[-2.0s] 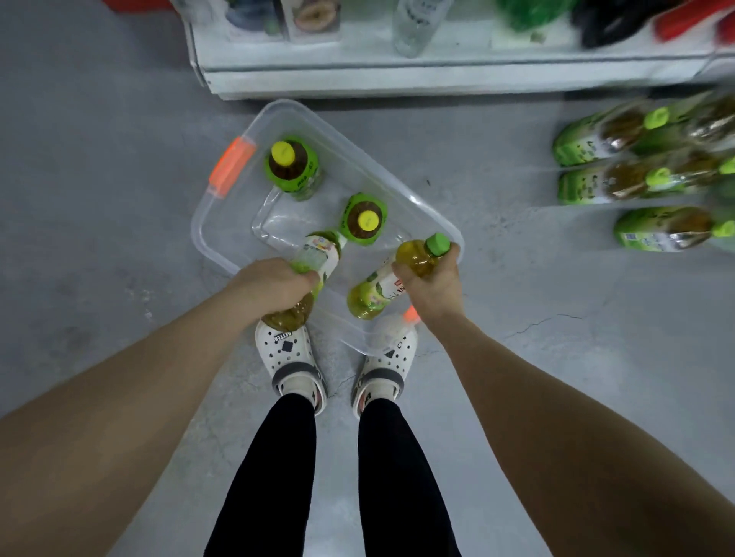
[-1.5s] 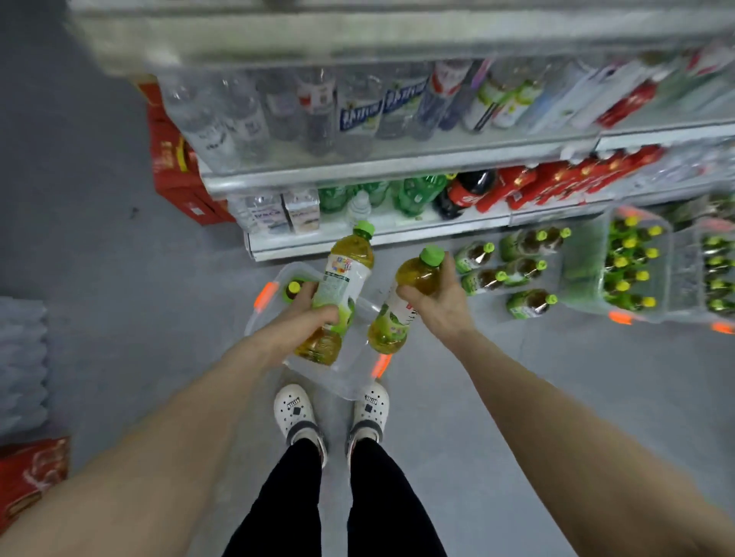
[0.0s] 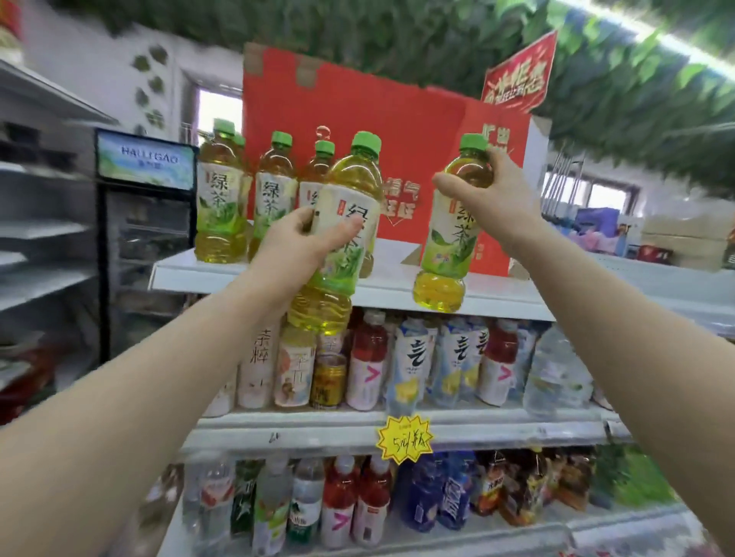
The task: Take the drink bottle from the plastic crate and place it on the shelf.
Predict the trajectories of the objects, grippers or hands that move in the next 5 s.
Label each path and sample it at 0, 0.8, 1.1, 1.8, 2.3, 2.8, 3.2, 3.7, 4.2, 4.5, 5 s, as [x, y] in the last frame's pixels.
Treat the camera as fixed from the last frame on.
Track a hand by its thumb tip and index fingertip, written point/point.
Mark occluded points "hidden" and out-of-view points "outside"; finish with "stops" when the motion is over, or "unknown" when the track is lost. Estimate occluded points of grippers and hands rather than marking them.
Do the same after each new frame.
green tea bottle with green cap: [455, 224] [404, 223] [395, 224] [388, 223] [388, 223] [388, 223] [388, 223] [388, 223] hidden hidden hidden
green tea bottle with green cap: [339, 235] [358, 220] [352, 221] [424, 224] [405, 223] [398, 223] [398, 224] [402, 226] hidden hidden hidden
left hand: [366, 220]/[350, 216] [373, 211]/[365, 210] [366, 211]/[357, 210] [412, 182]/[401, 179] [372, 218]/[374, 171] [369, 228]/[373, 171] [367, 227]/[371, 173] [355, 260]/[356, 217] [317, 451]/[321, 407] outside outside
right hand: [434, 174]/[462, 159] [393, 223]/[414, 168] [384, 223]/[404, 182] [417, 184]/[434, 177] [396, 188]/[414, 155] [391, 189]/[411, 161] [394, 190]/[414, 156] [411, 246]/[422, 212] [411, 475]/[422, 429] outside outside

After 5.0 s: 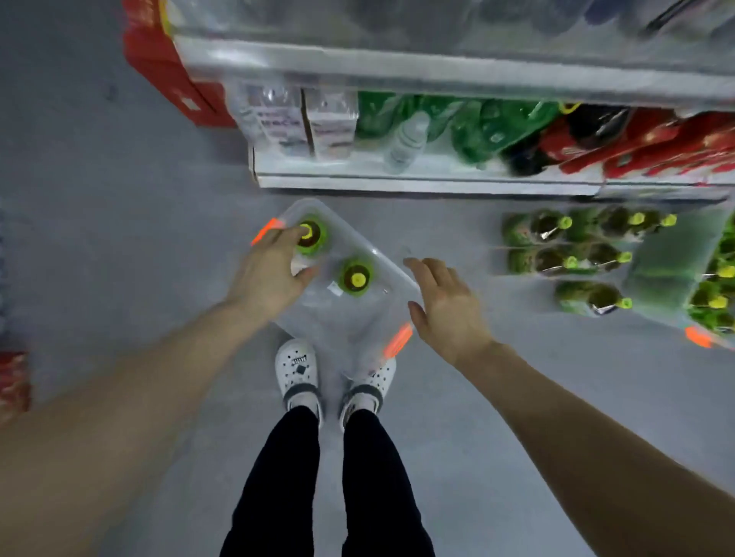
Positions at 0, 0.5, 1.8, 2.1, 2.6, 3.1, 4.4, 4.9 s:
large plum green tea bottle with yellow cap: [356, 277] [350, 275] [386, 306] [447, 328] hidden hidden hidden hidden
large plum green tea bottle with yellow cap: [309, 235] [309, 235] [310, 282] [326, 282] hidden hidden hidden hidden
left hand: [313, 270]/[304, 232] [313, 267]/[285, 238] [323, 289]/[292, 270] [349, 291]/[310, 254] unknown
right hand: [416, 307]/[408, 264] [356, 292]/[350, 261] [380, 308]/[409, 293] [438, 319]/[483, 303] unknown

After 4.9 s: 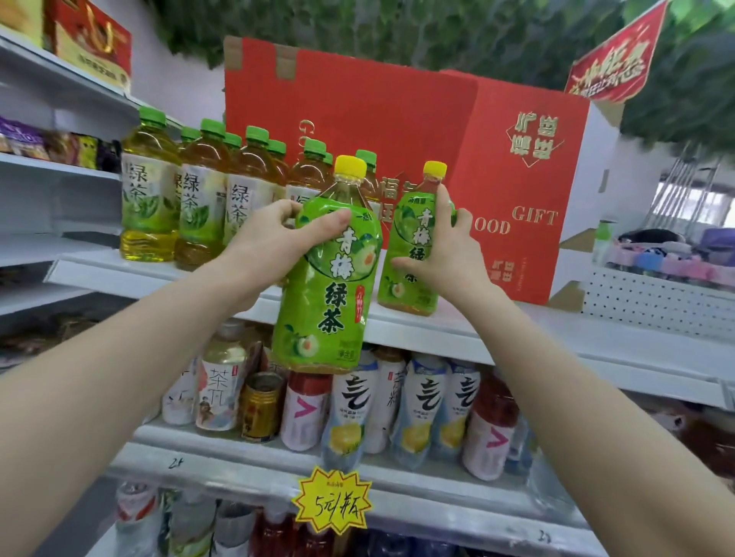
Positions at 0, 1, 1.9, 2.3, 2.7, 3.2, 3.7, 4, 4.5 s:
large plum green tea bottle with yellow cap: [330, 270] [412, 266] [410, 242] [411, 240] [405, 238] [413, 248] [413, 248] hidden hidden
left hand: [353, 212]/[316, 207] [430, 196]/[410, 214] [345, 274]/[365, 196] [349, 284]/[365, 193] [350, 285]/[363, 194] [363, 291]/[366, 231] [419, 485]/[417, 410] outside outside
right hand: [392, 261]/[440, 186] [425, 236]/[425, 221] [397, 274]/[416, 173] [414, 288]/[417, 191] [407, 285]/[413, 194] [433, 291]/[427, 244] [561, 543]/[546, 461] outside outside

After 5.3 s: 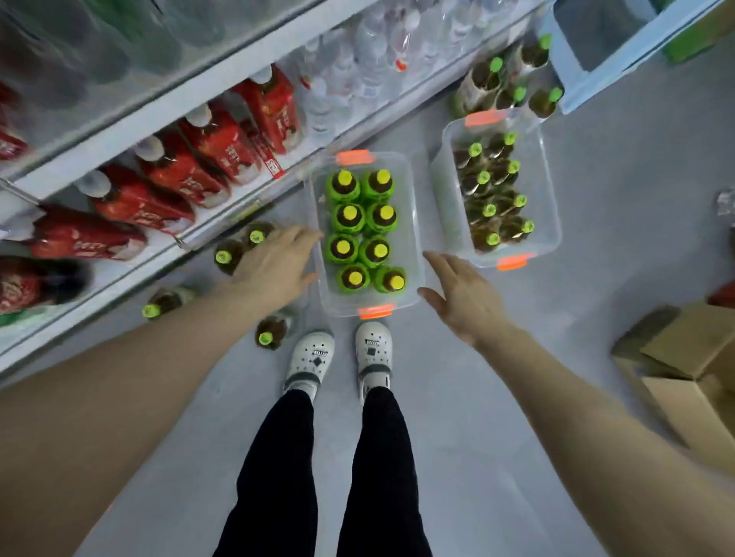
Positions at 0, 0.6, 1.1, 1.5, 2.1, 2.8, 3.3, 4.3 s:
large plum green tea bottle with yellow cap: [376, 250] [375, 251] [380, 238] [361, 245] [305, 269] [311, 256] [164, 133] hidden
large plum green tea bottle with yellow cap: [341, 248] [341, 248] [341, 248] [342, 248] [344, 248] [379, 215] outside hidden
left hand: [316, 275]/[317, 231] [346, 273]/[345, 238] [355, 272]/[348, 232] [374, 268]/[350, 230] [320, 261]/[302, 256] [332, 252]/[291, 233] [308, 193]/outside unknown
right hand: [422, 286]/[429, 249] [380, 262]/[376, 242] [384, 244]/[387, 229] [369, 216]/[379, 213] [340, 260]/[345, 232] [379, 210]/[387, 198] unknown

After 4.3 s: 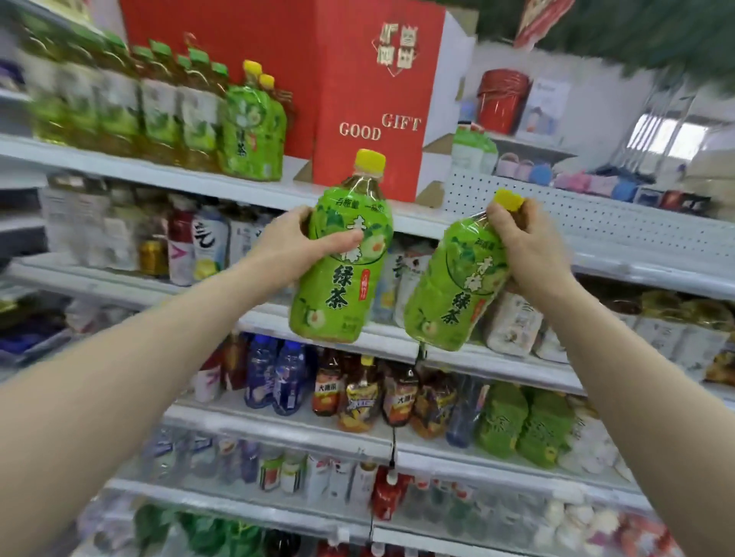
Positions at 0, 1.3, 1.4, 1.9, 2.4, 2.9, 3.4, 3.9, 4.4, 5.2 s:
large plum green tea bottle with yellow cap: [343, 253] [209, 125] [210, 123] [205, 125] [234, 131] [279, 129] [276, 129] [284, 134] [286, 133] hidden
large plum green tea bottle with yellow cap: [462, 276] [300, 138] [293, 134] [294, 136] [261, 106] hidden hidden hidden hidden hidden
left hand: [363, 237]/[341, 221] [207, 92]/[205, 109] [207, 91]/[209, 110] [205, 96]/[216, 113] [229, 94]/[245, 126] [242, 139]/[246, 91] [234, 156]/[252, 98] [241, 163]/[252, 99] [254, 151]/[246, 98] [400, 326]/[415, 293]
right hand: [489, 202]/[493, 217] [299, 74]/[317, 75] [287, 82]/[316, 58] [279, 141]/[302, 97] [236, 90]/[245, 90] [268, 97]/[286, 93] [272, 158]/[272, 84] [277, 165]/[290, 98] [288, 161]/[299, 109] [469, 362]/[489, 329]

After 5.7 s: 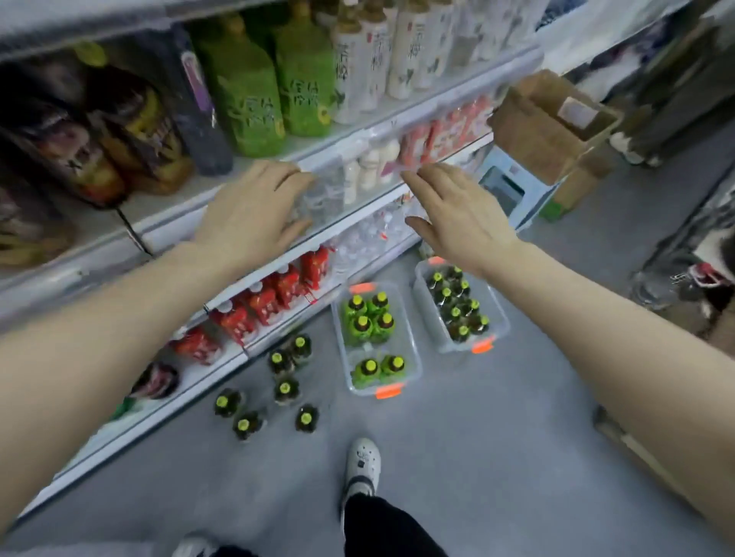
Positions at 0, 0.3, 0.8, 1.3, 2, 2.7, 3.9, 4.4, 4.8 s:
large plum green tea bottle with yellow cap: [384, 324] [384, 324] [384, 324] [383, 321] [366, 324] [342, 347] [203, 337] hidden hidden
large plum green tea bottle with yellow cap: [361, 327] [361, 327] [361, 327] [361, 327] [363, 325] [365, 324] [310, 293] hidden hidden
left hand: [308, 220]/[306, 176] [343, 275]/[340, 247] [363, 330]/[360, 309] [362, 340]/[360, 315] [375, 335]/[357, 318] [354, 342]/[337, 341] [228, 341]/[172, 315] unknown
right hand: [412, 218]/[415, 172] [408, 277]/[408, 251] [401, 330]/[402, 309] [382, 322]/[387, 314] [373, 299]/[373, 302] [362, 335]/[369, 317] [301, 286]/[311, 237] unknown

